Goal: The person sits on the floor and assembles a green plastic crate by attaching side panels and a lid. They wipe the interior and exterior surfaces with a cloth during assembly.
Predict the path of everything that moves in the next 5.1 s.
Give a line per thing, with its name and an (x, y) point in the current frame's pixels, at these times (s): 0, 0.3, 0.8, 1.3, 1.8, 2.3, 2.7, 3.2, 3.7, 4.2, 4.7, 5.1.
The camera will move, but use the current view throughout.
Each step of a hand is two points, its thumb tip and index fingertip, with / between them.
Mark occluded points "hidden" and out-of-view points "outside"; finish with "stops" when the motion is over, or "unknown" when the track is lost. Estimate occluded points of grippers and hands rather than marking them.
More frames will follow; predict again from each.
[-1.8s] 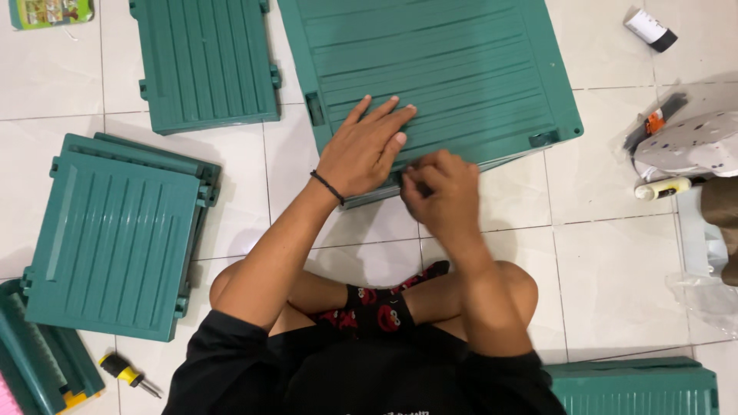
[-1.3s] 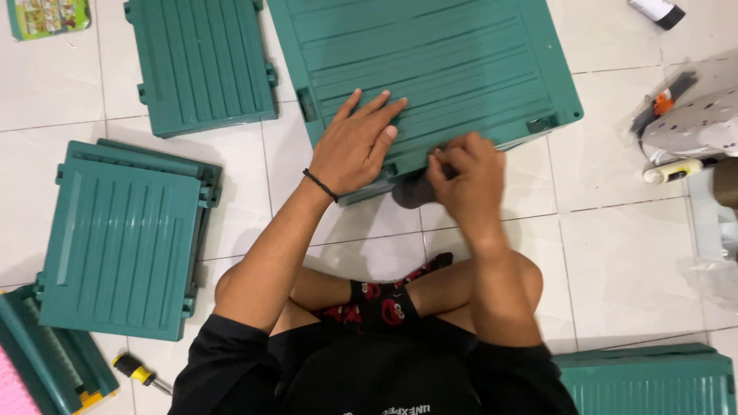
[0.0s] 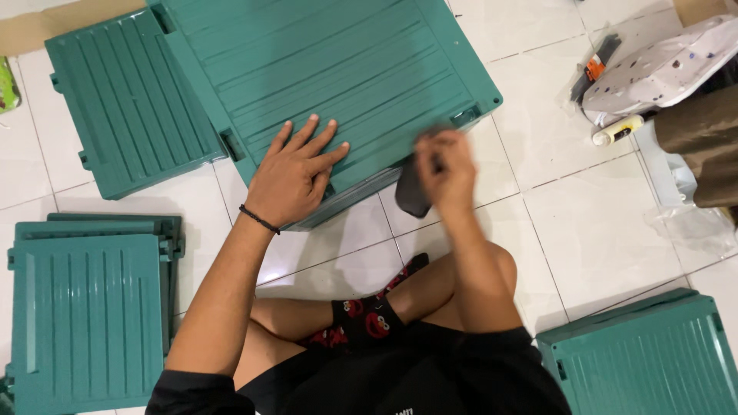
green plastic crate with ribbed lid: (329, 86) (329, 86) (329, 86) (329, 86) (329, 86) (329, 86) (329, 86) (329, 86) (329, 86) (329, 86) (329, 86) (299, 60)
gray and yellow cloth: (417, 182) (474, 134) (480, 127) (464, 129) (419, 128) (454, 104) (382, 139) (335, 172) (339, 170) (360, 160) (410, 128) (466, 95)
left hand: (324, 167)/(346, 148) (324, 166)/(347, 146) (324, 163)/(347, 143) (323, 164)/(346, 142) (316, 163)/(335, 133) (266, 140)/(266, 98) (238, 135)/(259, 99) (207, 140)/(242, 99) (204, 146)/(238, 100) (209, 149)/(243, 102) (246, 151)/(257, 107) (353, 183)/(334, 142)
right hand: (426, 141)/(431, 140) (488, 107)/(491, 104) (499, 97)/(501, 91) (487, 84)/(489, 84) (357, 159)/(356, 155) (393, 125)/(397, 127) (329, 171)/(327, 165) (286, 221)/(274, 201) (300, 218)/(283, 207) (328, 212)/(317, 213) (364, 159)/(357, 136) (414, 106)/(419, 87)

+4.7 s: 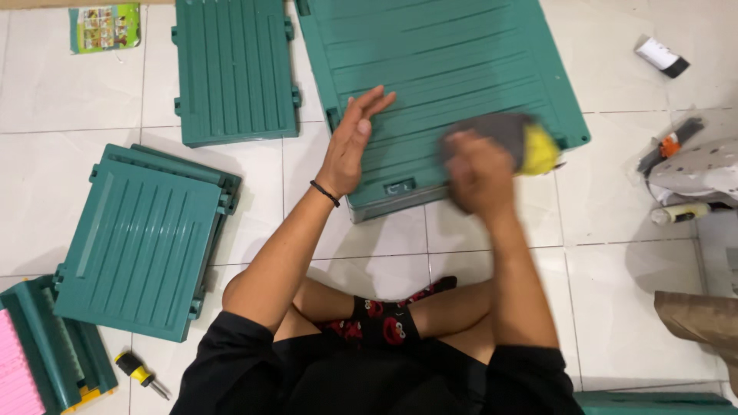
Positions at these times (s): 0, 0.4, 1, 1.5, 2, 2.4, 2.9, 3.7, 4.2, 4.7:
green plastic crate with ribbed lid: (438, 81) (423, 58) (437, 106) (438, 114) (433, 114) (447, 112) (446, 116) stops
gray and yellow cloth: (507, 143) (567, 127) (505, 234) (503, 251) (504, 188) (457, 225) (454, 222) (447, 232) (509, 197) (516, 187)
left hand: (366, 124)/(380, 89) (434, 181)/(429, 139) (353, 199)/(361, 172) (423, 264)/(404, 196) (434, 259)/(420, 218) (421, 264)/(402, 215) (421, 277)/(392, 212) (422, 275)/(390, 210) (420, 268)/(398, 215) (407, 261)/(408, 223)
right hand: (453, 161)/(454, 139) (512, 125)/(521, 109) (443, 235)/(456, 216) (530, 246)/(547, 234) (505, 192)/(504, 176) (431, 263)/(426, 248) (423, 264)/(415, 252) (410, 275)/(410, 262) (464, 233)/(459, 222) (469, 216)/(475, 204)

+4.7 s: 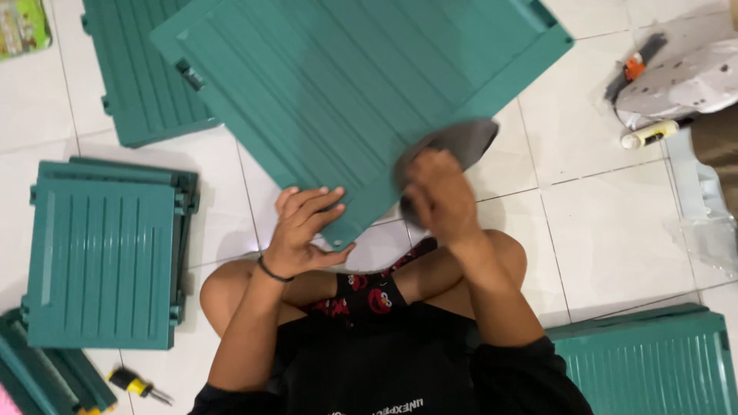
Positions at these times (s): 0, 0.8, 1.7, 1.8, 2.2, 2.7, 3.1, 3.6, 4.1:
green plastic crate with ribbed lid: (360, 86) (369, 76) (363, 62) (363, 66) (356, 77) (354, 60) (346, 57) (349, 58) (343, 55)
gray and yellow cloth: (450, 150) (463, 138) (503, 103) (534, 82) (507, 116) (401, 146) (505, 104) (416, 136) (535, 95)
left hand: (350, 245)/(341, 206) (348, 236)/(341, 174) (340, 239)/(341, 177) (339, 240)/(340, 179) (286, 224)/(290, 161) (305, 163)/(310, 119) (306, 163)/(312, 118) (305, 164)/(311, 120) (306, 170)/(315, 121)
right hand: (406, 188)/(409, 176) (423, 163)/(422, 153) (459, 132)/(457, 117) (494, 103)/(498, 90) (451, 146)/(455, 120) (348, 179)/(349, 148) (469, 123)/(475, 92) (362, 164)/(366, 136) (503, 94)/(510, 70)

